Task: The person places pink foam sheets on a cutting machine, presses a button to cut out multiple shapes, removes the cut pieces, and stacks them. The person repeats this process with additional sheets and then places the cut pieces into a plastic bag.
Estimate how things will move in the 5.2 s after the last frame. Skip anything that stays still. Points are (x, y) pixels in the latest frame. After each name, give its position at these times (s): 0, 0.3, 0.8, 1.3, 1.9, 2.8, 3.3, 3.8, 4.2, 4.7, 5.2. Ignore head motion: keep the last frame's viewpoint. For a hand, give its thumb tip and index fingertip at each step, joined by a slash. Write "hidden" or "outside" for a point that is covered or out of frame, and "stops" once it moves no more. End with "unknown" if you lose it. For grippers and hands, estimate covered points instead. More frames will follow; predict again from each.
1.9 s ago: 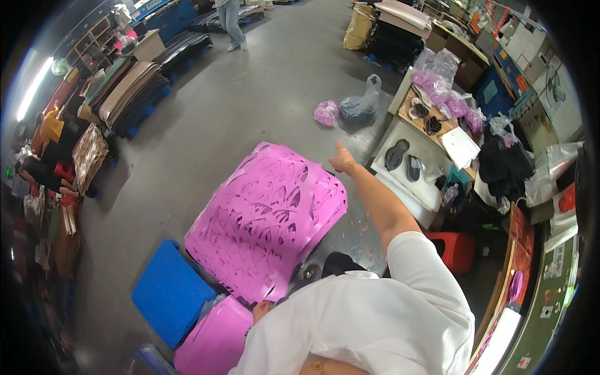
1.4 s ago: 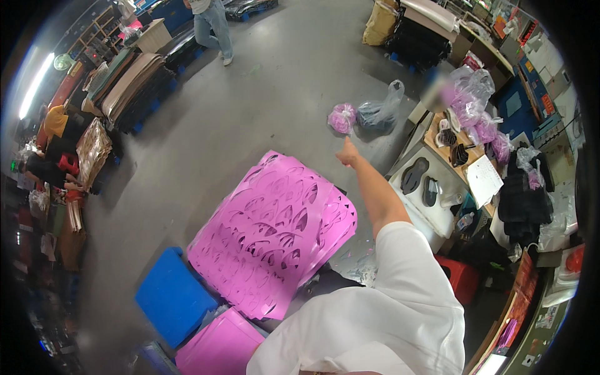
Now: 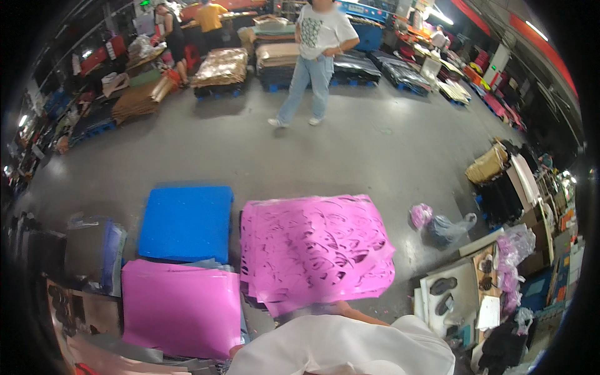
left hand: (240, 336)/(241, 338) (241, 331)/(243, 334) (245, 333)/(246, 338) (245, 333)/(247, 340) (254, 346)/(256, 348) (271, 342)/(275, 343) (273, 342)/(278, 343) (272, 338)/(278, 339) (274, 338)/(279, 339) (273, 338)/(278, 338) (279, 353)/(283, 355)
right hand: (324, 308)/(326, 302) (322, 297)/(326, 295) (353, 260)/(346, 267) (406, 210)/(411, 206) (343, 290)/(342, 288) (331, 288)/(332, 285) (327, 285)/(328, 283) (318, 283)/(320, 280) (316, 284)/(319, 281) (321, 288)/(324, 284) (329, 297)/(330, 294)

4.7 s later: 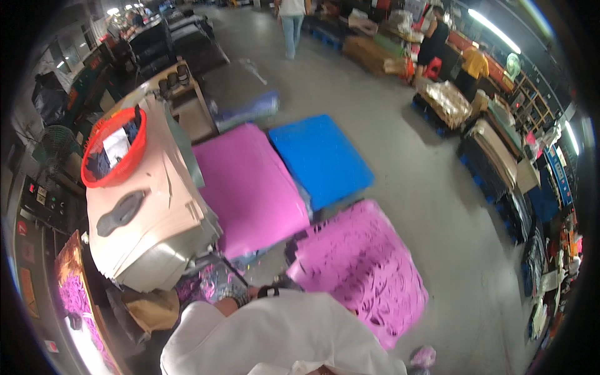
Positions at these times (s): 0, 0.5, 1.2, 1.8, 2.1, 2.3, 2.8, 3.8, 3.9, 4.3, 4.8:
pink foam sheet: (250, 190) (250, 190) (250, 190) (247, 188) (232, 173) (244, 188) (268, 316) outside outside outside outside
left hand: (266, 283)/(267, 288) (255, 294)/(252, 298) (286, 230)/(285, 233) (272, 214)/(275, 212) (250, 215)/(256, 212) (264, 241)/(271, 236) (231, 338)/(236, 330) unknown
right hand: (336, 304)/(339, 305) (329, 315)/(331, 315) (295, 349)/(309, 341) (302, 336)/(313, 333) (316, 327)/(325, 320) (325, 310)/(331, 300) (300, 268)/(297, 252) (130, 336)/(139, 337) (123, 321)/(132, 323) (97, 309)/(103, 313) (72, 319)/(71, 315)

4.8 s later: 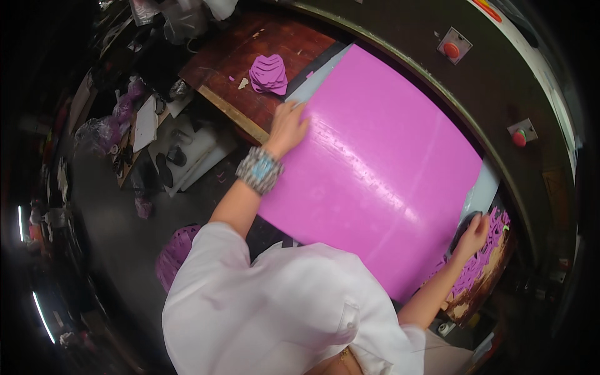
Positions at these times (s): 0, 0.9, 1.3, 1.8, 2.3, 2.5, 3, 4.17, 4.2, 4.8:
pink foam sheet: (370, 169) (397, 153) (406, 149) (406, 151) (405, 151) (405, 150) (397, 130) stops
metal cutting die: (467, 225) (471, 227) (467, 229) (459, 259) (461, 282) (458, 284) (459, 204) (385, 133) (385, 134) (389, 112)
left hand: (307, 118)/(303, 102) (324, 86)/(318, 78) (319, 88)/(308, 80) (318, 94)/(309, 81) (319, 98)/(310, 84) (318, 100)/(311, 86) (321, 97)/(320, 83) (374, 140)/(375, 129) (373, 140)/(375, 130) (307, 159)/(315, 149)
right hand: (478, 219)/(481, 216) (459, 230)/(473, 233) (453, 229)/(479, 236) (463, 272)/(461, 251) (454, 286)/(461, 293) (454, 295)/(457, 303) (460, 231)/(461, 217) (397, 160)/(391, 153) (396, 160)/(390, 154) (395, 138)/(408, 137)

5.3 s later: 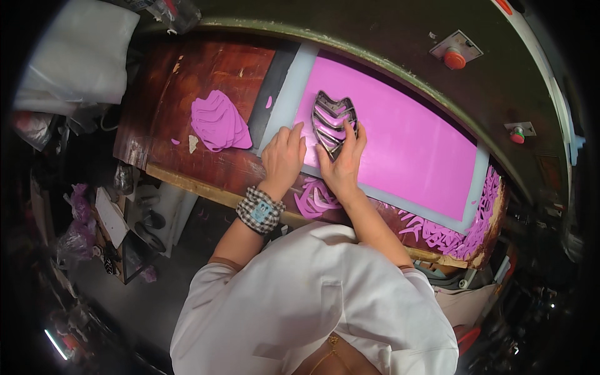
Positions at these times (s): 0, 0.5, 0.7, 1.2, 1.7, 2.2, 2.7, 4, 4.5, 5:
pink foam sheet: (389, 141) (360, 147) (353, 138) (359, 131) (359, 131) (359, 131) (359, 131) (359, 131) (352, 105) (379, 114)
metal cutting die: (334, 122) (309, 109) (309, 109) (309, 109) (309, 109) (326, 123) (315, 126) (354, 119) hidden hidden
sliding wooden press table with cutting board: (323, 173) (323, 184) (323, 177) (315, 159) (318, 167) (321, 167) (321, 167) (321, 167) (316, 159) (313, 165)
left hand: (302, 141)/(301, 125) (276, 163)/(276, 154) (278, 152)/(277, 150) (274, 155)/(273, 153) (294, 127)/(293, 121) (326, 115)/(320, 115) (290, 157)/(291, 150) (258, 137)/(263, 148) (263, 136)/(259, 142) (252, 133)/(251, 139)
right hand: (320, 147)/(350, 122) (484, 150)/(504, 176) (472, 151)/(498, 181) (375, 199)/(375, 195) (386, 153)/(389, 143) (371, 141)/(375, 135) (312, 149)/(341, 117) (354, 144)/(387, 126) (454, 123)/(481, 149) (365, 179)/(366, 175)

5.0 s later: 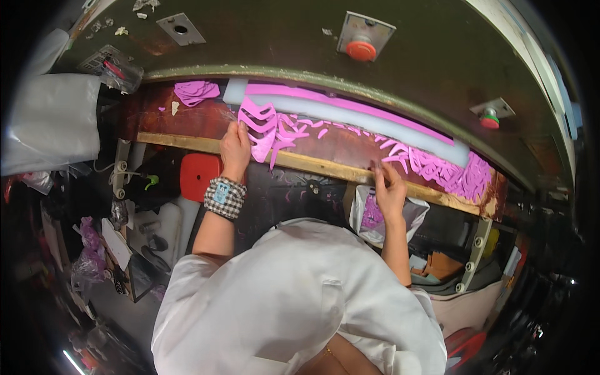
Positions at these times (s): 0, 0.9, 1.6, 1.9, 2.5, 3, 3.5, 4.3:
pink foam sheet: (352, 107) (352, 107) (352, 107) (352, 107) (347, 77) (373, 63) stops
metal cutting die: hidden (379, 127) (408, 136) (394, 107) hidden hidden (359, 51) (343, 146)
bunch of slotted pink foam cutouts: (259, 128) (283, 137) (310, 133) (307, 108) (277, 93) (250, 82) (251, 74) (330, 141)
sliding wooden press table with cutting board: (319, 136) (319, 136) (319, 136) (319, 136) (333, 114) (360, 98) stops
left hand: (243, 124)/(242, 130) (285, 120)/(291, 126) (295, 124)/(291, 129) (291, 101)/(288, 103) (260, 92)/(258, 97) (235, 78)/(235, 74) (231, 66)/(244, 65) (329, 140)/(328, 137)
right hand: (376, 172)/(378, 166) (377, 147)/(410, 115) (394, 154)/(433, 131) (371, 124)/(424, 105) (489, 77)/(520, 115) (352, 123)/(356, 120) (349, 72)/(370, 55) (339, 160)/(365, 144)

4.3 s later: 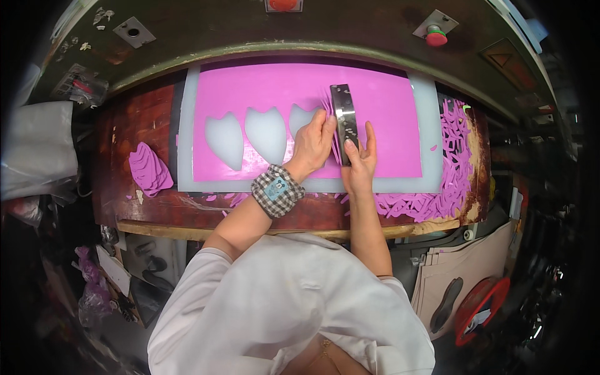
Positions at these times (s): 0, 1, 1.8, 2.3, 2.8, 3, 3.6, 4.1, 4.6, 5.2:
pink foam sheet: (305, 114) (306, 173) (269, 125) (269, 125) (269, 125) (269, 125) (269, 125) (278, 129) (290, 76) (289, 63)
metal cutting die: (344, 124) (355, 139) (355, 139) (355, 139) (355, 63) (361, 56) (373, 58) (357, 14) stops
bunch of slotted pink foam cutouts: (329, 122) (241, 198) (230, 158) (229, 147) (315, 69) (344, 60) (287, 67) (247, 92) (247, 87) (235, 93)
sliding wooden press table with cutting board: (292, 183) (306, 196) (316, 153) (300, 130) (324, 70) (324, 70) (324, 70) (292, 88) (295, 86) (298, 95)
left hand: (328, 117)/(325, 121) (226, 196)/(233, 202) (221, 154)/(220, 159) (221, 127)/(225, 133) (317, 58)/(315, 66) (350, 59)/(347, 63) (274, 57)/(278, 59) (239, 86)/(238, 89) (236, 79)/(236, 83) (226, 80)/(232, 84)
right hand: (346, 141)/(365, 122) (421, 97)/(456, 102) (307, 182)/(311, 179) (324, 123)/(343, 108) (355, 82)/(365, 84) (364, 77)/(369, 77) (362, 91)/(391, 78) (378, 35)/(416, 41) (341, 96)/(348, 96) (337, 83)/(352, 69)

